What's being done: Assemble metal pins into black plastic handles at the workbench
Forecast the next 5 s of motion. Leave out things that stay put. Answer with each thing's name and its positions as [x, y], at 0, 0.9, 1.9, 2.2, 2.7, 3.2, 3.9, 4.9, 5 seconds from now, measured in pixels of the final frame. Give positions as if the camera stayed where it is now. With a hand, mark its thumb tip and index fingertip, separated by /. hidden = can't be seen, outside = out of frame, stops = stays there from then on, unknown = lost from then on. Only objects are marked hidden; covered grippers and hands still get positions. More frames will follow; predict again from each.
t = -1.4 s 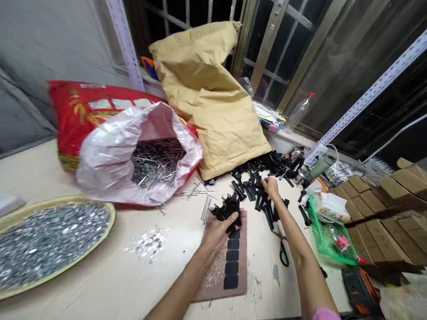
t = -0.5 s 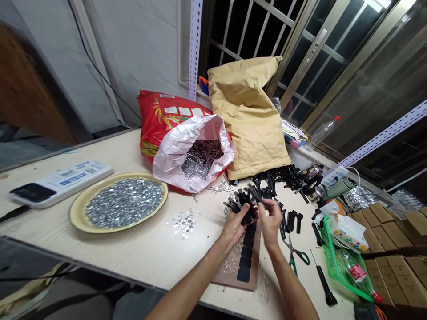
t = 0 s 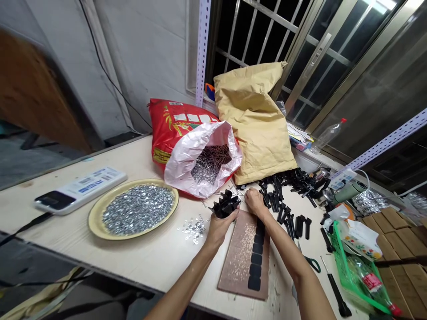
bunch of black plastic handles: [226, 205] [231, 206] [233, 205] [235, 207] [229, 206] [225, 205] [230, 204] [221, 199] [222, 204]
thin metal pin: hidden hidden [261, 183] [250, 194] hidden hidden hidden hidden hidden
left hand: [241, 208]/[237, 204] [241, 213]/[238, 209] [239, 211]/[235, 209] [240, 213]/[236, 210] [238, 210]/[232, 207] [240, 210]/[235, 205] [239, 212]/[235, 207] [234, 209]/[228, 205] [233, 209]/[227, 206]
right hand: [249, 196]/[246, 197] [245, 199]/[244, 204] [264, 184]/[263, 182] [253, 191]/[252, 188] [241, 191]/[240, 195] [238, 192]/[236, 192] [270, 198]/[265, 200] [246, 193]/[248, 197] [242, 199]/[247, 204]

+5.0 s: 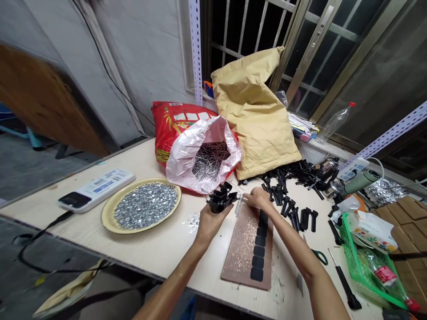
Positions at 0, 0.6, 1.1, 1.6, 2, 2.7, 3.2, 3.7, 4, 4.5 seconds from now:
bunch of black plastic handles: [222, 197] [226, 196] [229, 199] [221, 197] [221, 191] [233, 197] [235, 200] [235, 191] [235, 191] [239, 191]
thin metal pin: hidden [250, 175] [233, 188] hidden hidden hidden hidden hidden hidden hidden
left hand: [233, 202]/[228, 199] [232, 203]/[230, 200] [233, 206]/[232, 201] [231, 201]/[227, 199] [231, 198]/[228, 194] [240, 206]/[240, 197] [244, 210]/[241, 206] [237, 192]/[235, 192] [237, 192]/[235, 189] [235, 191]/[234, 188]
right hand: [245, 193]/[249, 197] [254, 169]/[257, 165] [237, 184]/[239, 186] [238, 185]/[235, 185] [232, 205]/[232, 208] [249, 184]/[249, 181] [244, 187]/[242, 183] [237, 199]/[229, 191] [238, 193]/[236, 192] [230, 198]/[229, 197]

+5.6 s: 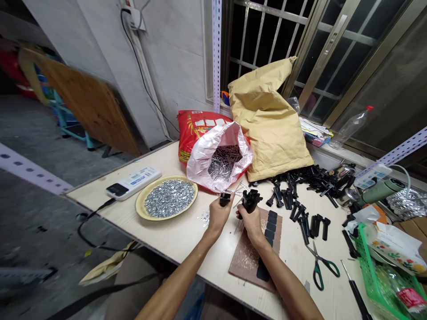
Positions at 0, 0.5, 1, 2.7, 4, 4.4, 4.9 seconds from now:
bunch of black plastic handles: [250, 200] [249, 201] [246, 204] [241, 196] stops
black handle with metal pin: hidden hidden hidden [216, 200] [246, 219] [234, 218] [236, 221]
left hand: [234, 195]/[226, 208] [239, 201]/[228, 213] [225, 197]/[223, 195] [223, 201]/[221, 201] [201, 211]/[205, 213] [221, 214]/[216, 217] [227, 217]/[221, 218]
right hand: [238, 206]/[240, 205] [236, 206]/[240, 206] [235, 210]/[239, 207] [240, 204]/[243, 190] [242, 217]/[237, 216] [234, 218]/[226, 216] [236, 221]/[228, 221]

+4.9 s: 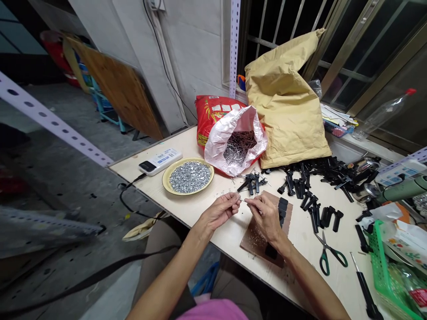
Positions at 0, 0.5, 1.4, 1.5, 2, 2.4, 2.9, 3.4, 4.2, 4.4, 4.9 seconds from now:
black handle with metal pin: [250, 203] [252, 204] [252, 206] [252, 207] [253, 206] [255, 209] [288, 217] [282, 242] [279, 238] [279, 242] hidden
left hand: [242, 197]/[237, 198] [244, 199]/[243, 200] [249, 200]/[246, 202] [248, 200]/[245, 202] [248, 200]/[245, 202] [250, 203]/[247, 205] [261, 220]/[260, 211] [262, 233]/[267, 219] [262, 233]/[268, 220] [262, 234]/[266, 221] [260, 235]/[265, 224]
right hand: [250, 203]/[242, 201] [251, 203]/[248, 204] [250, 205]/[248, 207] [250, 205]/[248, 206] [252, 206]/[248, 208] [254, 209]/[249, 208] [287, 214]/[283, 215] [282, 236]/[279, 236] [280, 243]/[273, 243] [279, 243]/[275, 244] unknown

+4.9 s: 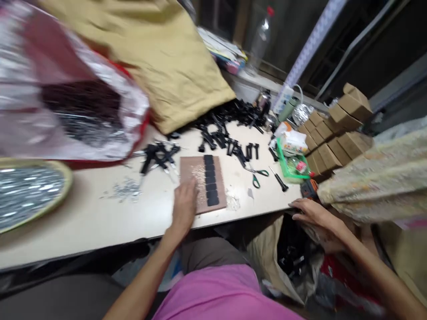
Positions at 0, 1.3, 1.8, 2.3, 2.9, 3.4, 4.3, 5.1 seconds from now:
black handle with metal pin: hidden [152, 140] [158, 169] [151, 172] [170, 175] [177, 176] [215, 160] [218, 157]
left hand: [196, 190]/[198, 179] [136, 185]/[147, 186] [129, 177]/[135, 182] [126, 172]/[128, 177] [151, 177]/[154, 177] [162, 177]/[164, 177] [186, 182]/[183, 174] [192, 185]/[193, 174]

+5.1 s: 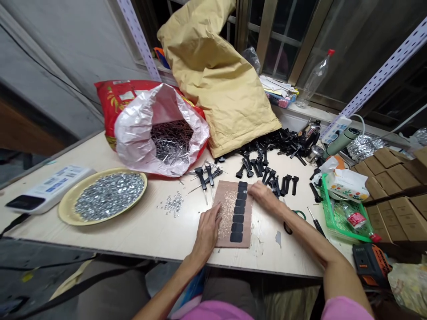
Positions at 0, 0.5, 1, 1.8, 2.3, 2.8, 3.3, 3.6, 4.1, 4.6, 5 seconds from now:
black handle with metal pin: [250, 190] [242, 210] hidden hidden hidden hidden hidden hidden hidden hidden hidden
black handle with metal pin: hidden hidden hidden [202, 182] [204, 190] [222, 199] [228, 204] [231, 205] [230, 207] [234, 208] [247, 202]
left hand: [218, 217]/[222, 204] [218, 217]/[222, 204] [216, 218]/[223, 206] [182, 193]/[188, 194] [185, 191]/[187, 194] [185, 196]/[189, 197] [195, 199]/[197, 202] [199, 201]/[201, 202] [201, 201]/[204, 203] [204, 203]/[206, 205] [213, 205]/[214, 199]
right hand: [247, 199]/[245, 202] [241, 210]/[238, 214] [325, 304]/[335, 314] [199, 187]/[197, 192] [199, 191]/[191, 191] [201, 198]/[195, 198] [206, 202]/[207, 204] [208, 204]/[209, 205] [209, 205]/[210, 206] [215, 204]/[215, 208] [234, 200]/[231, 201]

